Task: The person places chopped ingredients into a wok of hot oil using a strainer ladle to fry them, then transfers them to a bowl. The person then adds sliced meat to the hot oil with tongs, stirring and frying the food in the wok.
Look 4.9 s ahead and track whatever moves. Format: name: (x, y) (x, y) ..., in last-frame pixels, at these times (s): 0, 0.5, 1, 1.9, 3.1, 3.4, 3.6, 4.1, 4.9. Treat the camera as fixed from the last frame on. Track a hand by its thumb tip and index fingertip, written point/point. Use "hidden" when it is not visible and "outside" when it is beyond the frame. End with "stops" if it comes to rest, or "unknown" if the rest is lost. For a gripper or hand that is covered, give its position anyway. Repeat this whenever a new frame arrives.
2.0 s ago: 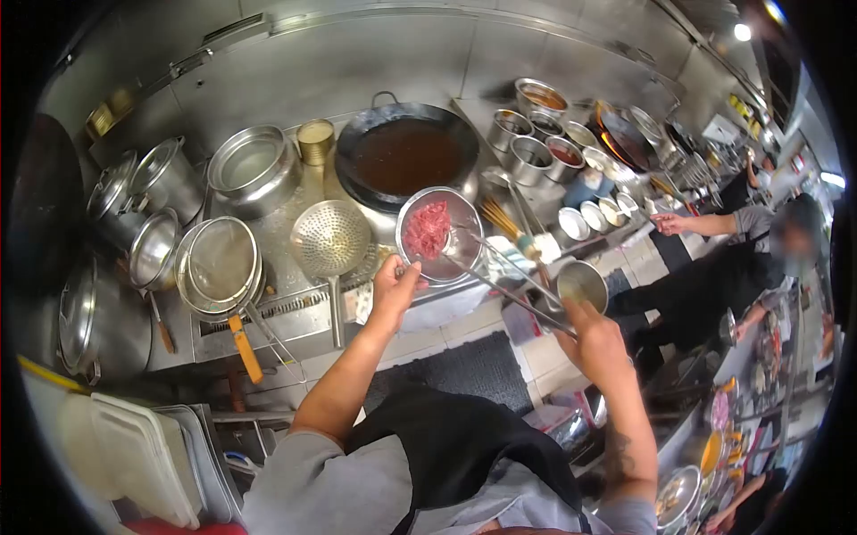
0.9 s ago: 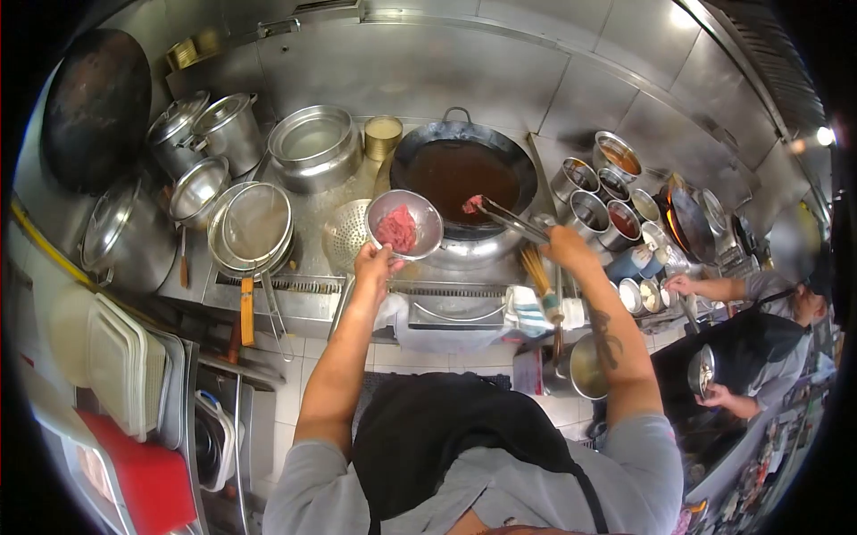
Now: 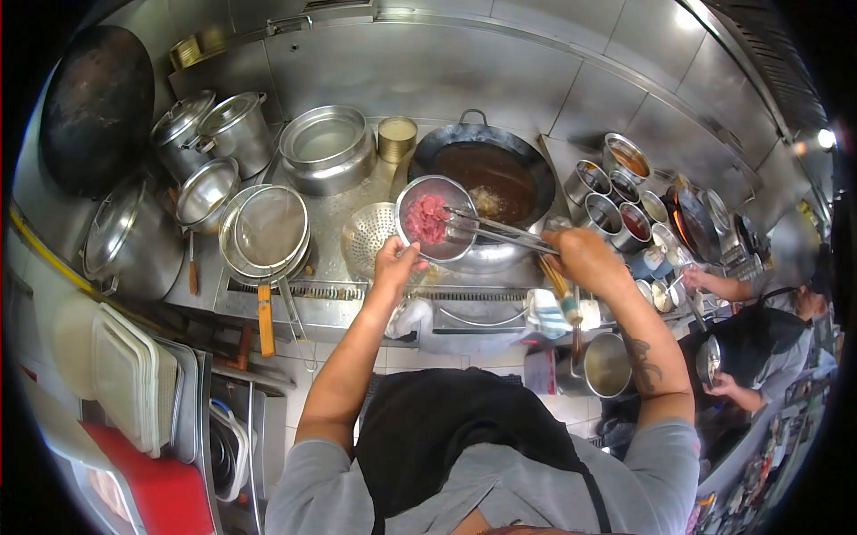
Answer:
small steel mixing bowl: (437, 219) (430, 226) (429, 233) (436, 230) (405, 230) (404, 233) (414, 231) (431, 230) (425, 224)
long metal tongs: (501, 231) (546, 213) (557, 238) (517, 242) (498, 220) (496, 206) (490, 234) (487, 246) (529, 221)
sliced meat: (426, 218) (422, 231) (418, 239) (426, 227) (398, 234) (396, 236) (405, 234) (418, 228) (469, 187)
left hand: (417, 244)/(415, 246) (416, 244)/(412, 248) (413, 253)/(409, 256) (419, 254)/(417, 254) (396, 249)/(394, 254) (392, 252)/(391, 256) (394, 252)/(391, 257) (408, 251)/(403, 257) (412, 241)/(407, 245)
right hand: (555, 259)/(551, 239) (590, 249)/(590, 232) (582, 269)/(587, 261) (566, 277)/(572, 255) (532, 247)/(537, 243) (534, 240)/(541, 228) (531, 260)/(534, 236) (535, 277)/(535, 244) (570, 255)/(570, 238)

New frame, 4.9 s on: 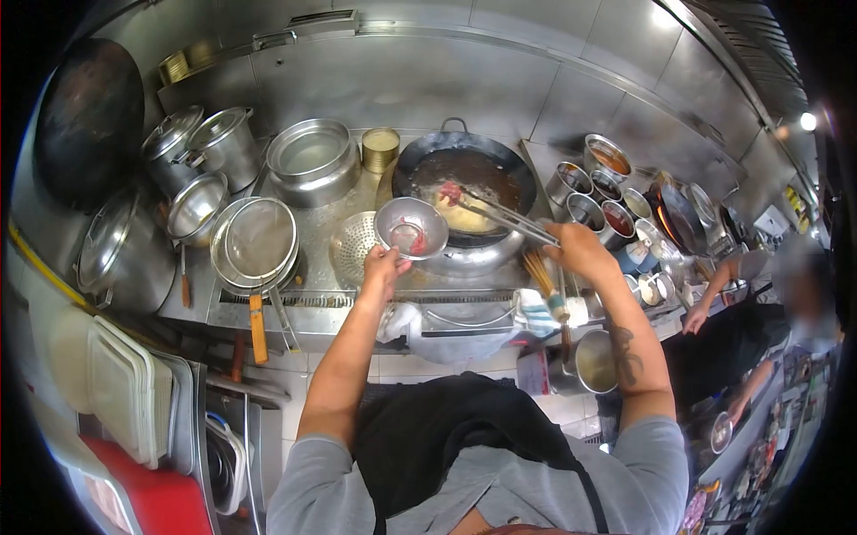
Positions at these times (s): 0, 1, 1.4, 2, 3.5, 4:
small steel mixing bowl: (410, 229) (430, 229) (424, 229) (429, 219) (409, 231) (404, 259)
long metal tongs: (509, 219) (487, 230) (486, 234) (494, 241) (558, 245) (577, 281)
sliced meat: (451, 193) (434, 240) (429, 240) (434, 226) (467, 201) (467, 201)
left hand: (398, 246)/(392, 250) (409, 251)/(408, 254) (408, 250)/(405, 254) (412, 245)/(411, 247) (393, 256)/(389, 261) (392, 288)/(386, 291)
right hand: (551, 250)/(550, 234) (533, 256)/(531, 237) (540, 260)/(538, 240) (542, 271)/(541, 241) (571, 274)/(576, 269) (589, 318)/(592, 319)

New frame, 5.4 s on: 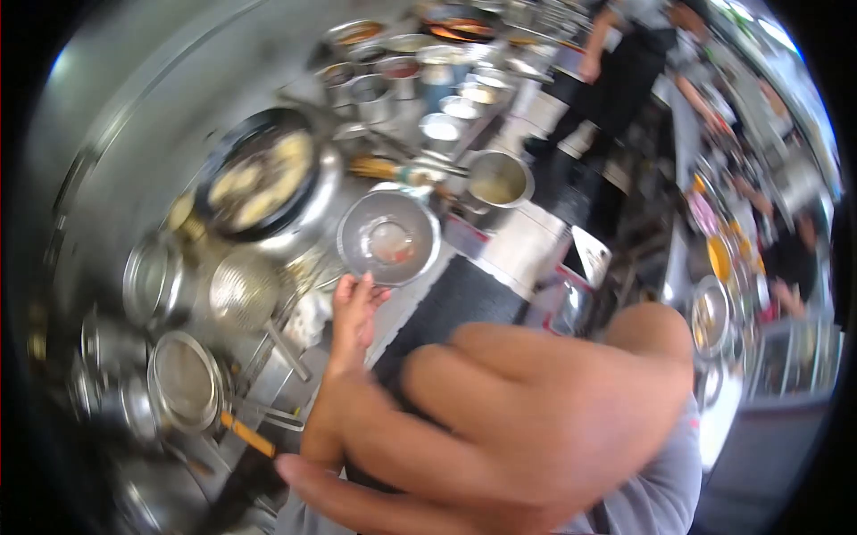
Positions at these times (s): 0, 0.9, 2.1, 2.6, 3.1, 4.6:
small steel mixing bowl: (387, 238) (703, 405) (730, 389) (730, 389) (730, 389) hidden
steel bowl of white pieces: hidden (730, 394) (709, 420) (671, 435) (678, 387) hidden
white cloth towel: (377, 280) (377, 280) (377, 280) (377, 280) (377, 280) (382, 315)
left hand: (369, 276)/(365, 282) (655, 383)/(650, 381) (612, 349)/(603, 346) (681, 358)/(667, 366) (432, 329)/(418, 330) (371, 364)/(376, 366)
right hand: (438, 447)/(355, 442) (630, 484)/(639, 475) (689, 437)/(686, 436) (646, 457)/(642, 455) (663, 410)/(652, 407) (353, 354)/(353, 353)

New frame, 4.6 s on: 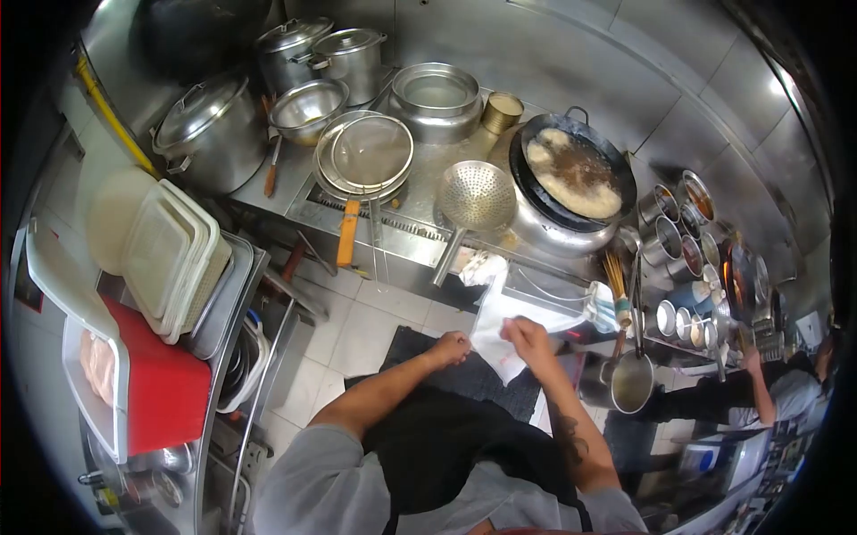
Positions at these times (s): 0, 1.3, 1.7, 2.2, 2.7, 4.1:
fine mesh skimmer with wire handle: (371, 151) (505, 104) (563, 176) (634, 166) (636, 159) (588, 169)
white cloth towel: (506, 334) (523, 315) stops
left hand: (469, 341)/(467, 346) (313, 341)/(313, 343) (330, 347)/(330, 350) (326, 350)/(327, 354) (319, 346)/(320, 350) (315, 349)/(317, 355)
right hand: (504, 328)/(503, 327) (568, 241)/(566, 227) (638, 264)/(635, 255) (649, 245)/(644, 252) (649, 237)/(642, 239) (649, 247)/(639, 248)

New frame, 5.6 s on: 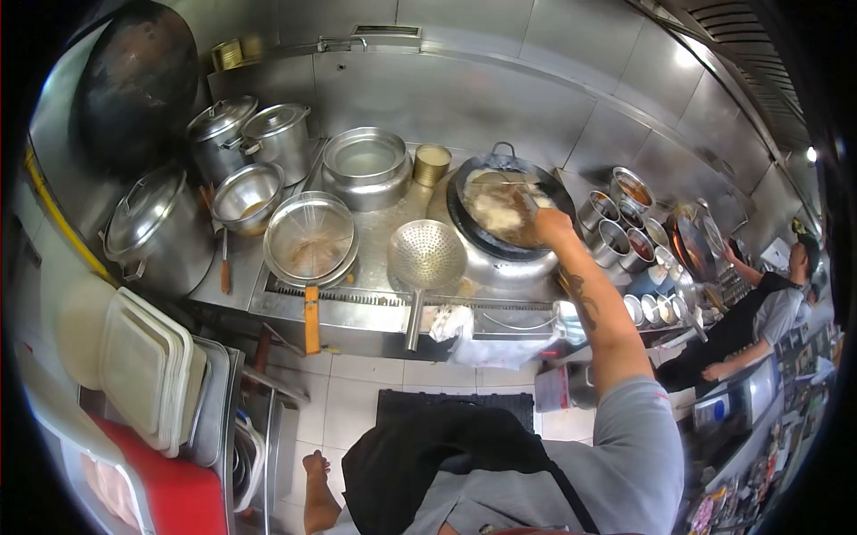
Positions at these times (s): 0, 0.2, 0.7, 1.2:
fine mesh skimmer with wire handle: (506, 181) (523, 175) (566, 184) (577, 189)
right hand: (544, 224)/(546, 223) (564, 219)/(566, 220) (592, 234)/(591, 242) (596, 234)/(593, 240)

